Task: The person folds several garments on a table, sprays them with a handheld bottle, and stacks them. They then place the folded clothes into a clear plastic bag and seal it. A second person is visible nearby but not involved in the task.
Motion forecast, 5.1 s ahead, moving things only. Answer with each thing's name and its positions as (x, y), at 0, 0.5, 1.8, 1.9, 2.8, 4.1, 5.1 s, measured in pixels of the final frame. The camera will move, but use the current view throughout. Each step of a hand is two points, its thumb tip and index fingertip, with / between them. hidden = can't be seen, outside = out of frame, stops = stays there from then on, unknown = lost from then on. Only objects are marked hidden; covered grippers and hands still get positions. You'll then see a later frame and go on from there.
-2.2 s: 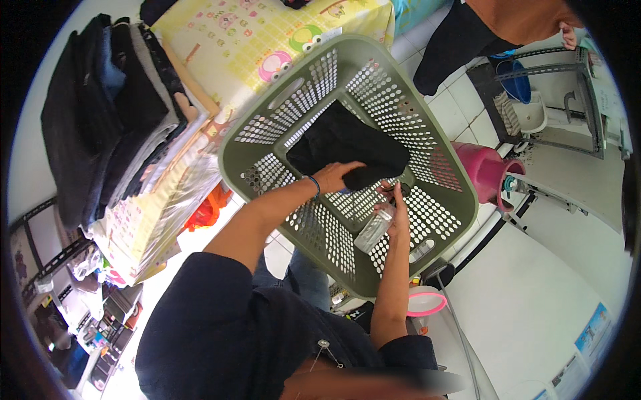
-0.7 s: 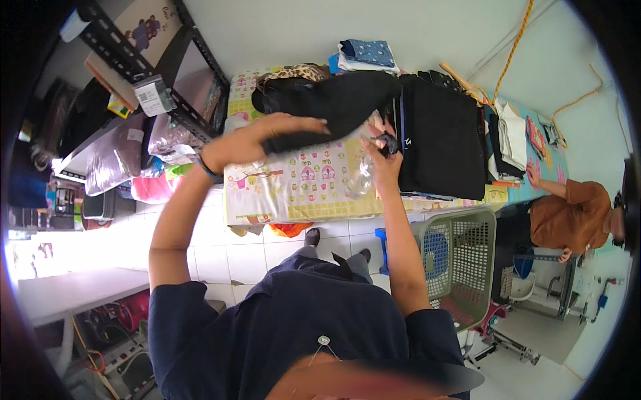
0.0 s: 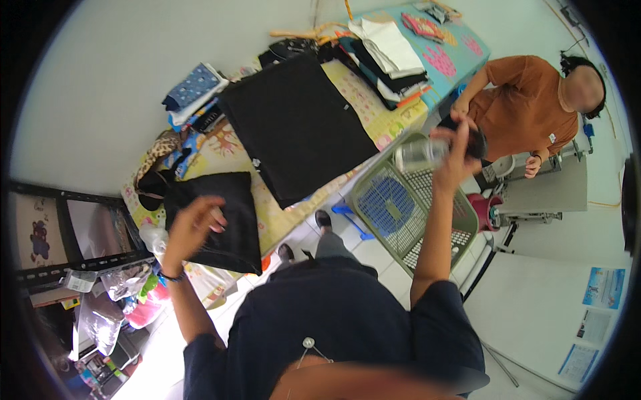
clear spray bottle with black nozzle: (433, 153) (363, 87) hidden hidden hidden hidden (360, 88)
white folded garment: (389, 48) (390, 49) (378, 40) (380, 44) (359, 85) (213, 211) (276, 122)
small dark folded garment: (386, 72) (386, 72) (389, 59) (367, 47) (282, 43) (241, 249) (222, 224)
left hand: (223, 215)/(225, 202) (381, 35)/(374, 37) (391, 36)/(378, 52) (388, 46)/(375, 52) (338, 107)/(319, 85) (206, 219)/(174, 200) (272, 53)/(258, 28)
right hand: (453, 130)/(453, 123) (341, 92)/(352, 79) (398, 64)/(396, 53) (398, 68)/(399, 57) (394, 99)/(384, 74) (212, 197)/(209, 187) (327, 157)/(329, 149)

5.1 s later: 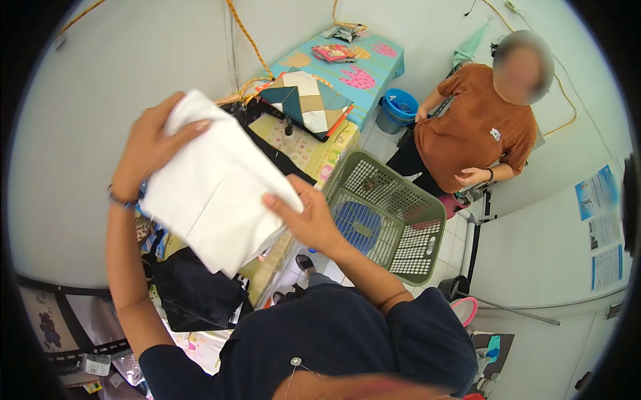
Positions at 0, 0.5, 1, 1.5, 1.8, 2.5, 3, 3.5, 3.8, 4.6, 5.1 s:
clear spray bottle with black nozzle: (287, 129) (287, 129) (287, 129) (287, 129) (287, 129) (325, 219) (305, 236) (289, 172) (303, 183) (249, 265) (259, 266)
white folded garment: (220, 185) (251, 176) (250, 176) (245, 183) (240, 181) (244, 179) (246, 189) (223, 199) stops
small dark folded garment: (203, 288) (203, 288) (203, 288) (203, 288) (203, 288) (203, 288) (203, 288) (203, 288) (203, 288) (199, 282) (205, 275)
left hand: (200, 131)/(185, 112) (233, 150)/(220, 135) (227, 149)/(212, 147) (269, 171)/(264, 147) (287, 186)/(283, 160) (246, 206)/(241, 196) (246, 178)/(240, 164) (198, 141)/(190, 132) (172, 153)/(161, 152) (204, 262)/(202, 269) (192, 284)/(192, 282)
right hand: (266, 199)/(268, 193) (292, 176)/(296, 171) (292, 168)/(293, 168) (295, 173)/(303, 177) (279, 132)/(292, 110) (318, 204)/(314, 178) (286, 232)/(290, 216) (249, 133)/(257, 144) (253, 152)/(261, 155) (216, 255)/(218, 253) (218, 257)/(225, 263)

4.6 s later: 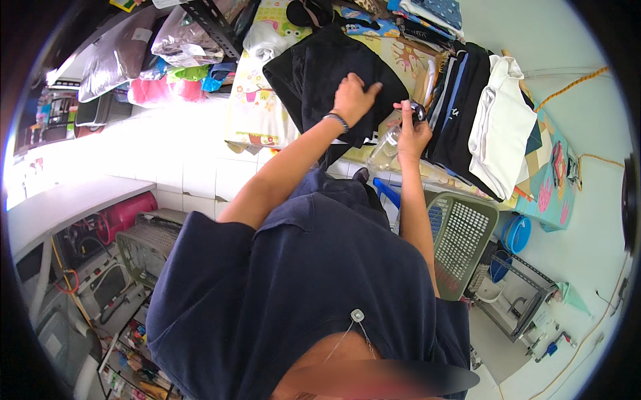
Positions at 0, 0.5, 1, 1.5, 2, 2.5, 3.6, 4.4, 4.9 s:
clear spray bottle with black nozzle: (392, 141) (387, 150) (391, 131) (384, 97) (415, 47) (408, 58) stops
small dark folded garment: (346, 85) (349, 89) (349, 89) (343, 89) (352, 89) (369, 104) (497, 127) (480, 121) (507, 118)
left hand: (369, 85)/(357, 84) (340, 77)/(341, 76) (333, 86)/(325, 67) (320, 67)/(308, 62) (330, 64)/(321, 54) (344, 118)/(340, 101) (517, 71)/(526, 70) (498, 123)/(518, 106) (320, 85)/(307, 74)
right hand: (403, 104)/(399, 105) (395, 106)/(385, 113) (385, 87)/(382, 91) (376, 51)/(380, 53) (402, 33)/(432, 31) (407, 101)/(395, 77) (498, 168)/(499, 171) (458, 126)/(503, 114) (395, 134)/(397, 129)

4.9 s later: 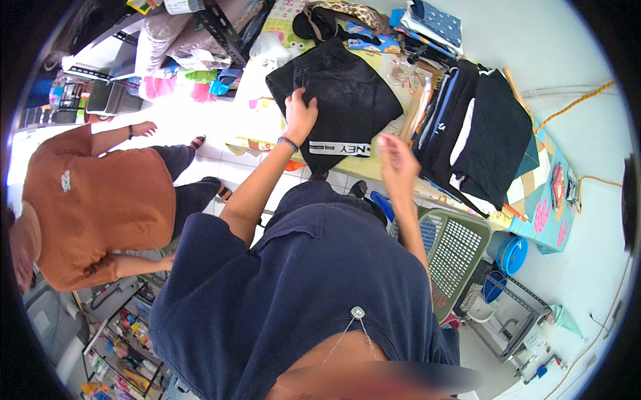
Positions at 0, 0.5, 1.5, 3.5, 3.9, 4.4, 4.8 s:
clear spray bottle with black nozzle: (406, 74) (406, 74) (370, 144) hidden hidden hidden hidden
black garment with white lettered waistband: (343, 100) (343, 100) (341, 103) (487, 114) (487, 140) stops
left hand: (318, 97)/(308, 86) (332, 142)/(332, 118) (327, 132)/(330, 127) (523, 57)/(534, 55) (534, 124)/(533, 120) (498, 148)/(513, 140) (491, 145)/(513, 132)
right hand: (385, 148)/(388, 143) (381, 99)/(421, 93) (355, 136)/(360, 135) (500, 200)/(504, 197) (499, 200)/(499, 197) (458, 140)/(506, 130) (440, 144)/(479, 137)

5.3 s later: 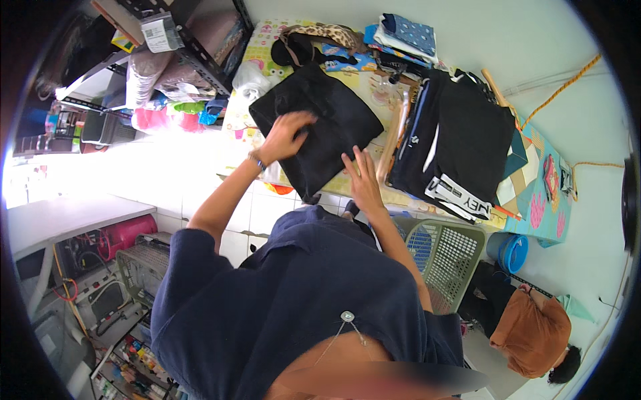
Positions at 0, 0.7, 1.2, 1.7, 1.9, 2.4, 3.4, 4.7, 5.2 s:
teal, white and tan patterned cloth: (521, 170) (521, 170) (521, 170) (514, 169) (524, 170) (554, 188) (470, 145) (475, 149) (547, 190)
left hand: (310, 137)/(317, 117) (272, 176)/(290, 167) (534, 138)/(533, 134) (509, 164)/(491, 154) (522, 156)/(514, 158) (564, 153)/(557, 123) (468, 99)/(453, 71) (474, 108)/(470, 59) (551, 157)/(553, 121)
right hand: (354, 177)/(344, 156) (353, 211)/(348, 200) (513, 211)/(511, 210) (513, 197)/(511, 195) (527, 197)/(527, 194) (563, 236)/(561, 227) (468, 212)/(471, 201) (492, 216)/(493, 208) (546, 233)/(548, 229)

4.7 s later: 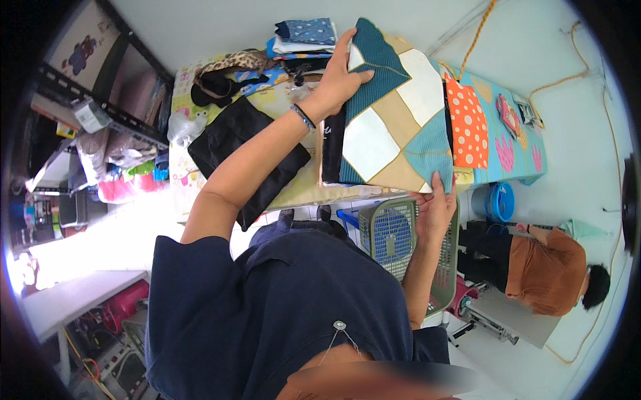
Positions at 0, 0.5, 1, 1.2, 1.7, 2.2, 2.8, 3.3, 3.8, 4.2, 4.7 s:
large plain black folded garment: (245, 160) (245, 160) (245, 160) (245, 160) (242, 149) (246, 142) (385, 116) (389, 113) (379, 116) (371, 116) (374, 115)
teal, white and tan patterned cloth: (396, 115) (501, 126) (470, 118) stops
left hand: (376, 75)/(357, 30) (492, 92)/(480, 55) (429, 28)/outside (221, 102)/(218, 89) (268, 183)/(267, 155) (198, 134)/(213, 111) (321, 44)/(338, 59) (353, 56)/(345, 42) (429, 145)/(435, 112) (425, 179)/(430, 152) (431, 181)/(442, 150)
right hand: (440, 174)/(441, 166) (516, 169)/(518, 165) (503, 184)/(505, 179) (337, 211)/(324, 192) (280, 149)/(289, 144) (274, 177)/(303, 115) (434, 92)/(440, 101) (452, 99)/(440, 103) (441, 87)/(442, 67) (412, 89)/(421, 73) (357, 45)/(360, 46)

